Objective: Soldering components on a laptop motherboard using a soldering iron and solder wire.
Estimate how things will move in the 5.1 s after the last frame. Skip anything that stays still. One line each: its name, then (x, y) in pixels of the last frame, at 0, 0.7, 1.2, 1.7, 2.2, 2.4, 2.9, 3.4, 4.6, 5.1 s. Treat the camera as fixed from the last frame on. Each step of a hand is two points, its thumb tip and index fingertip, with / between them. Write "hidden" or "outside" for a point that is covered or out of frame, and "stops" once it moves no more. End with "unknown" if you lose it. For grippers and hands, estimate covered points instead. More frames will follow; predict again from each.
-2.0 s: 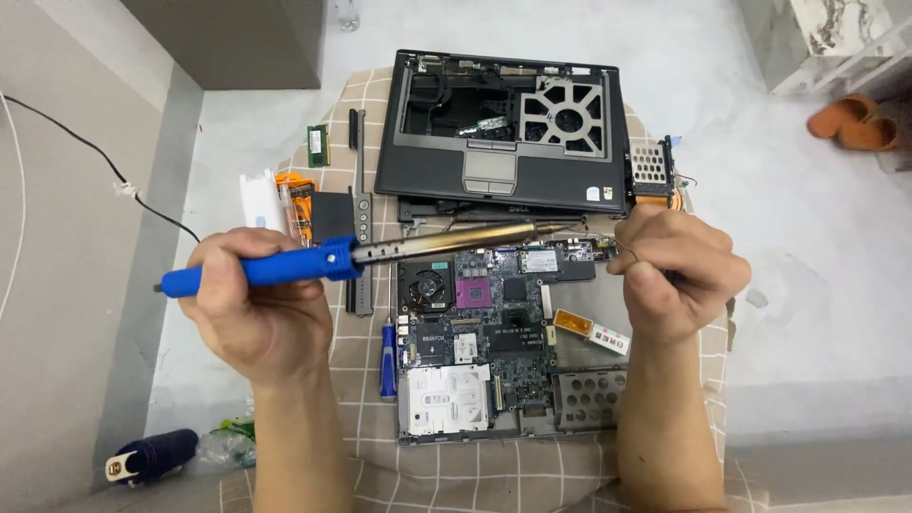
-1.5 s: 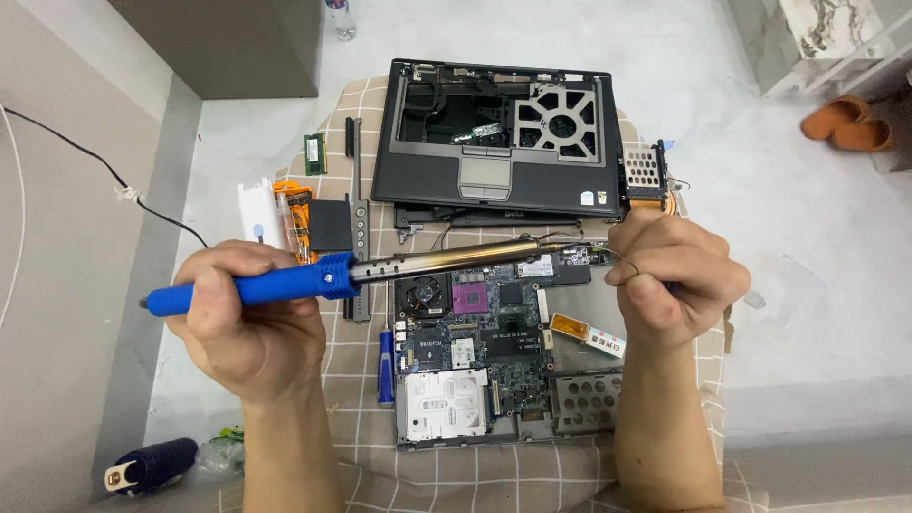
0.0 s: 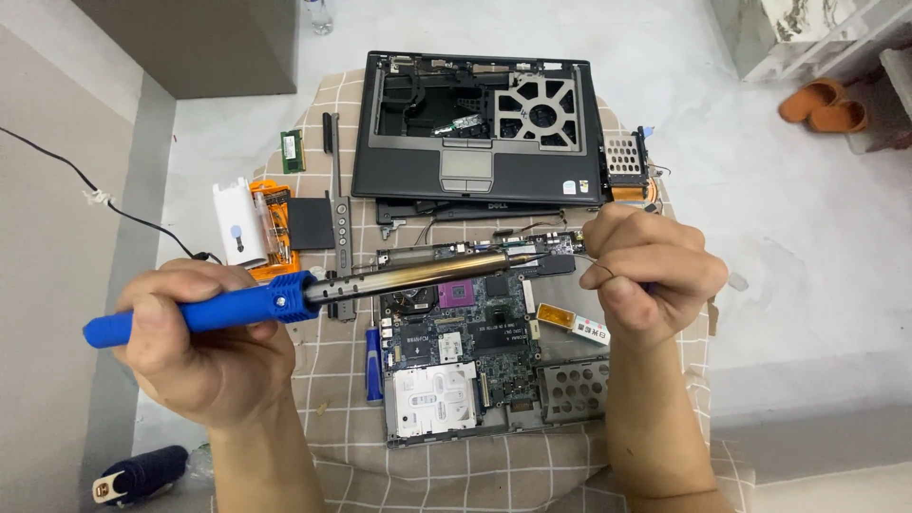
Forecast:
left hand: (141, 295)/(203, 286) (144, 298)/(203, 294) (142, 298)/(201, 294) (144, 293)/(201, 294) (145, 296)/(202, 297) (148, 294)/(201, 294) (160, 296)/(204, 299) (163, 289)/(210, 289) (163, 294)/(210, 294) (166, 298)/(211, 297)

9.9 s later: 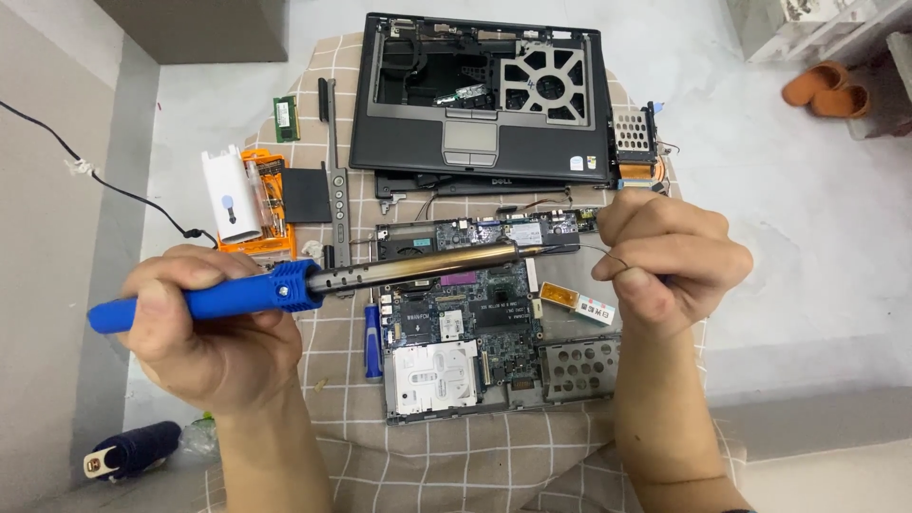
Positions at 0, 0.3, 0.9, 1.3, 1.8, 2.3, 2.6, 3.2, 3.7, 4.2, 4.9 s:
blue-handled soldering iron: (319, 282) (319, 282) (321, 281) (322, 280) (321, 279) (302, 337) (314, 405) (315, 393) (319, 385) stops
solder wire: (610, 254) (609, 254) (609, 254) (610, 253) (608, 252) (600, 258) (591, 262) (589, 269) stops
left hand: (155, 276)/(206, 280) (155, 282)/(204, 277) (159, 279)/(203, 277) (155, 276)/(206, 275) (163, 272)/(205, 275) (105, 405)/(153, 368) outside/(151, 490) (167, 484)/(146, 454) (175, 489)/(148, 447) (174, 485)/(153, 440) (139, 485)/(157, 443)
right hand: (621, 273)/(604, 268) (619, 273)/(604, 268) (617, 273)/(602, 265) (619, 270)/(602, 264) (615, 271)/(599, 264) (612, 274)/(604, 270) (608, 277)/(601, 271) (609, 284)/(600, 279) stops

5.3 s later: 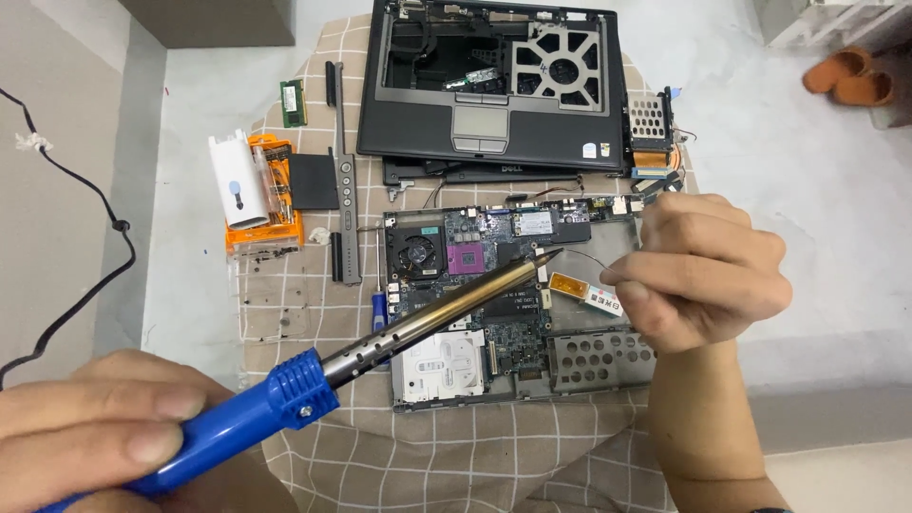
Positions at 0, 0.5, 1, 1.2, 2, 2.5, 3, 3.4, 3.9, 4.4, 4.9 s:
blue-handled soldering iron: (326, 373) (332, 370) (334, 370) (334, 368) (336, 366) (340, 366) (344, 371) (346, 368) (344, 372) (318, 362) (304, 302)
solder wire: (601, 265) (604, 265) (605, 265) (606, 265) (604, 265) (606, 266) (604, 267) (603, 268) (607, 269) (601, 270) (550, 265)
left hand: (112, 489)/(144, 433) (150, 477)/(159, 420) (131, 462)/(153, 423) (137, 463)/(160, 418) (137, 471)/(161, 417) (128, 486)/(169, 418) (147, 481)/(170, 425) (139, 475)/(176, 418) (190, 488)/(185, 427) (67, 496)/(133, 421) (130, 362)/(165, 344)
right hand: (619, 284)/(610, 273) (622, 279)/(613, 273) (623, 280)/(613, 274) (625, 283)/(615, 272) (623, 282)/(614, 275) (621, 283)/(614, 275) (621, 286)/(612, 275) (622, 287)/(613, 280) (625, 285)/(613, 278) (618, 285)/(611, 279) (550, 255)/(557, 256)

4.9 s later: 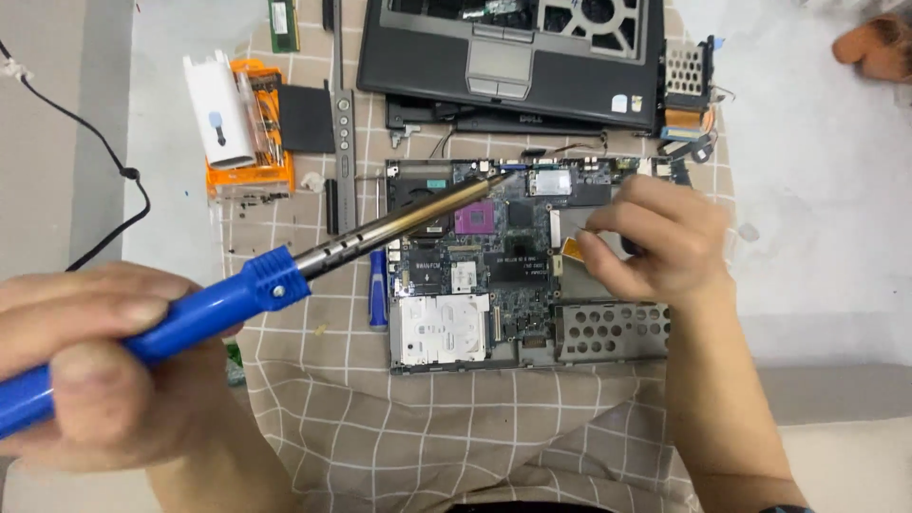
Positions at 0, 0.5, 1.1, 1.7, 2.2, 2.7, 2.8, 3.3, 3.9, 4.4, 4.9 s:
blue-handled soldering iron: (302, 269) (381, 255) (395, 260) (399, 263) stops
solder wire: (581, 237) (514, 247) (504, 257) stops
left hand: (86, 342)/(132, 316) (332, 259)/(334, 257) (363, 254)/(366, 269) (375, 258)/(378, 270) (379, 263)/(383, 271) (380, 263)/(383, 271) (382, 261)/(386, 270) (382, 261)/(385, 270) (382, 261)/(385, 270) (384, 260)/(388, 268) (387, 255)/(390, 267)
right hand: (583, 226)/(591, 227) (527, 248)/(535, 247) (511, 253)/(530, 256) stops

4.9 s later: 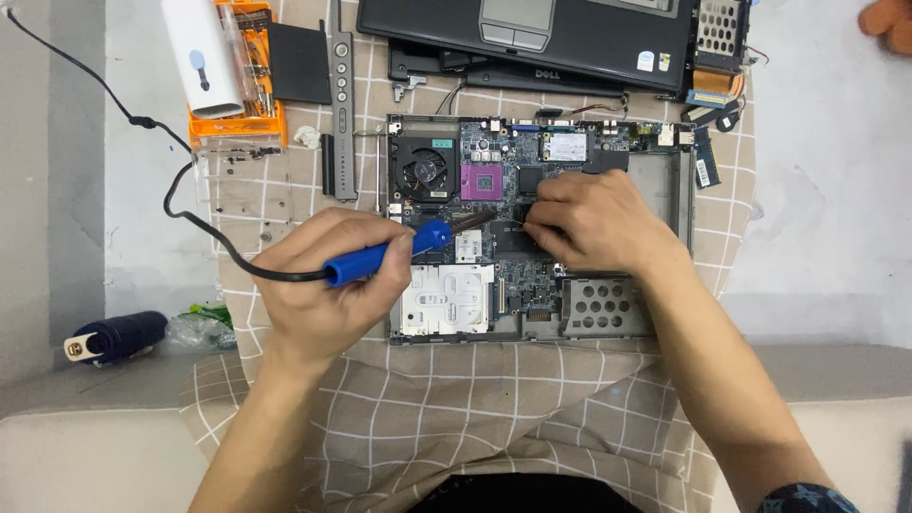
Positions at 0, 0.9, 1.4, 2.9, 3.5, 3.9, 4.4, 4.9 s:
blue-handled soldering iron: (425, 238) (418, 229) (429, 235) (421, 233) (304, 158) (308, 242) (343, 293) (347, 294)
solder wire: (519, 224) (522, 221) (520, 220) (532, 216) (661, 75) (812, 153) (778, 230) (778, 242)
left hand: (405, 230)/(407, 243) (396, 221)/(398, 234) (408, 226)/(410, 239) (398, 228)/(397, 236) (165, 213)/(186, 185) (149, 330)/(151, 275) (141, 386)/(166, 311) (149, 381)/(170, 312)
right hand: (533, 223)/(552, 230) (537, 221)/(556, 230) (535, 223)/(554, 229) (545, 215)/(563, 225) (682, 121)/(657, 150) (855, 184)/(812, 222) (807, 263)/(774, 295) (812, 286)/(771, 315)

